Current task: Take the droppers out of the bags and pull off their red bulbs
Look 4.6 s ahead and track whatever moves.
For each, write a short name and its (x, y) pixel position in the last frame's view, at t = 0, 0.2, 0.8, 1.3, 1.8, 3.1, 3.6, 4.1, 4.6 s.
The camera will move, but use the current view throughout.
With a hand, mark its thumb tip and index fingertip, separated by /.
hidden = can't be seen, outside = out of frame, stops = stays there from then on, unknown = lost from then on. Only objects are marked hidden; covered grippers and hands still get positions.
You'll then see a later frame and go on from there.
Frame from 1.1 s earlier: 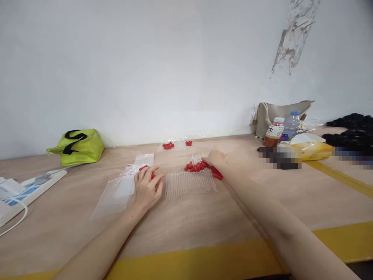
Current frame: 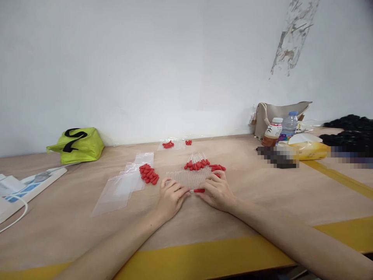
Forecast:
red dropper bulb: (199, 191) (198, 191) (212, 170) (225, 160) (222, 164) hidden hidden hidden hidden
clear dropper tube: (190, 191) (190, 192) (165, 170) (165, 178) (167, 181) hidden hidden hidden hidden
red dropper bulb: hidden hidden hidden hidden hidden (211, 152) (203, 188) (201, 191) (226, 168)
clear dropper tube: hidden hidden hidden hidden hidden (206, 144) (193, 189) (193, 191) (172, 178)
left hand: (189, 192)/(191, 191) (188, 192)/(189, 192) (162, 174)/(166, 169) (161, 179)/(166, 175) (165, 180)/(168, 176) (160, 176)/(161, 169) (189, 194)/(192, 182) (188, 192)/(190, 192) (166, 182)/(171, 179)
right hand: (198, 193)/(200, 190) (199, 193)/(197, 190) (215, 173)/(211, 169) (225, 161)/(228, 160) (223, 165)/(224, 165) (206, 149)/(208, 152) (202, 190)/(199, 185) (201, 193)/(202, 190) (223, 170)/(221, 170)

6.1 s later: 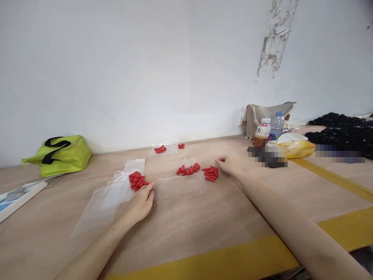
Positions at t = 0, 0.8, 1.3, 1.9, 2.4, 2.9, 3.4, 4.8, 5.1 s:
red dropper bulb: hidden hidden (196, 198) (193, 204) (194, 199) (218, 155) (213, 166) hidden hidden
clear dropper tube: hidden hidden (185, 196) (185, 204) (184, 200) (153, 178) (153, 185) hidden hidden
red dropper bulb: hidden hidden hidden hidden hidden hidden hidden (197, 164) (196, 152)
clear dropper tube: hidden hidden hidden hidden hidden hidden hidden (192, 159) (187, 148)
left hand: (152, 190)/(157, 182) (149, 184)/(151, 181) (177, 199)/(184, 189) (180, 203)/(182, 204) (174, 202)/(179, 202) (149, 185)/(154, 175) (150, 189)/(155, 184) (155, 185)/(157, 184) (156, 186)/(154, 174)
right hand: (215, 161)/(216, 164) (196, 167)/(197, 166) (200, 197)/(205, 198) (195, 203)/(197, 203) (199, 200)/(197, 202) (218, 157)/(217, 155) (212, 166)/(213, 166) (194, 164)/(196, 162) (196, 155)/(196, 152)

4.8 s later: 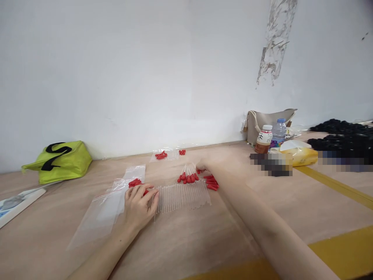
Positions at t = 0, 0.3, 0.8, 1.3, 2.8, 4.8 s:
red dropper bulb: (199, 171) (198, 159) (191, 205) (190, 213) (213, 174) hidden
clear dropper tube: (194, 166) (189, 155) (180, 208) (182, 213) hidden hidden
left hand: (157, 194)/(158, 193) (157, 194)/(155, 182) (176, 211)/(178, 203) (177, 214)/(180, 214) (159, 210)/(159, 191) (149, 196)/(151, 193)
right hand: (196, 171)/(198, 169) (198, 162)/(198, 159) (193, 206)/(190, 203) (194, 210)/(192, 211) (215, 172)/(216, 173) unknown

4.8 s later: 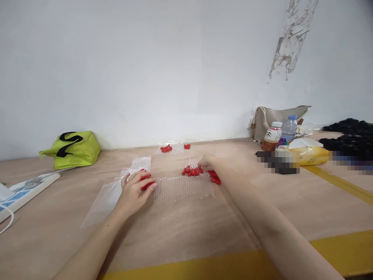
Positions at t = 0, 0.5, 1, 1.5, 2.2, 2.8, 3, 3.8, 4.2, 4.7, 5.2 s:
red dropper bulb: hidden (205, 162) (200, 198) (197, 201) (230, 162) (219, 166) (222, 164) (229, 175) (229, 174) (230, 174) hidden
clear dropper tube: hidden (200, 153) (190, 198) (189, 202) (157, 179) hidden hidden hidden hidden hidden hidden
left hand: (155, 184)/(156, 181) (157, 186)/(158, 175) (184, 199)/(190, 193) (182, 201)/(186, 201) (154, 183)/(159, 178) (165, 188)/(164, 189) (166, 189)/(164, 187) (163, 187)/(163, 184) stops

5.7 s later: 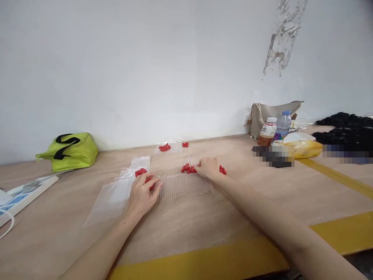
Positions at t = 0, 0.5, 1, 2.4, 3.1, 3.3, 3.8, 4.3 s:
red dropper bulb: hidden (201, 193) (195, 201) (222, 163) (225, 168) (226, 169) (229, 169) (228, 165)
clear dropper tube: (195, 161) (187, 194) (187, 201) hidden hidden hidden hidden hidden
left hand: (159, 184)/(160, 180) (178, 196)/(182, 185) (183, 200)/(186, 201) (166, 189)/(165, 188) (164, 186)/(165, 184) stops
right hand: (197, 165)/(201, 170) (204, 194)/(207, 195) (196, 201)/(198, 200) (223, 163)/(224, 163) (224, 162)/(224, 167) (225, 161)/(224, 165) (218, 153)/(219, 157) (227, 169)/(229, 166)

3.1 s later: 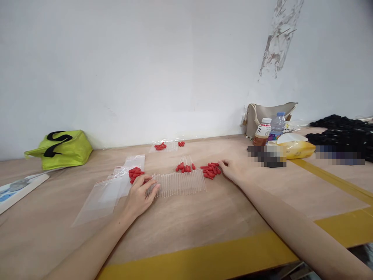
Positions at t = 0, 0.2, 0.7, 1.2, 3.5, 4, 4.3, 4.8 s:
red dropper bulb: (194, 166) (194, 166) (194, 166) (194, 166) (194, 160) (177, 195) (174, 197) (175, 201)
clear dropper tube: hidden hidden hidden hidden (192, 152) (190, 191) (188, 196) (187, 201)
left hand: (157, 185)/(158, 183) (156, 185)/(158, 182) (156, 186)/(158, 183) (157, 186)/(158, 183) (156, 186)/(157, 183) (178, 198)/(182, 189) (175, 197)/(179, 193) (170, 202)/(173, 203)
right hand: (219, 162)/(218, 166) (220, 161)/(219, 165) (213, 152)/(214, 157) (221, 169)/(223, 166) (191, 158)/(191, 159) (192, 191)/(189, 190) (193, 197)/(188, 193) (197, 197)/(198, 199)

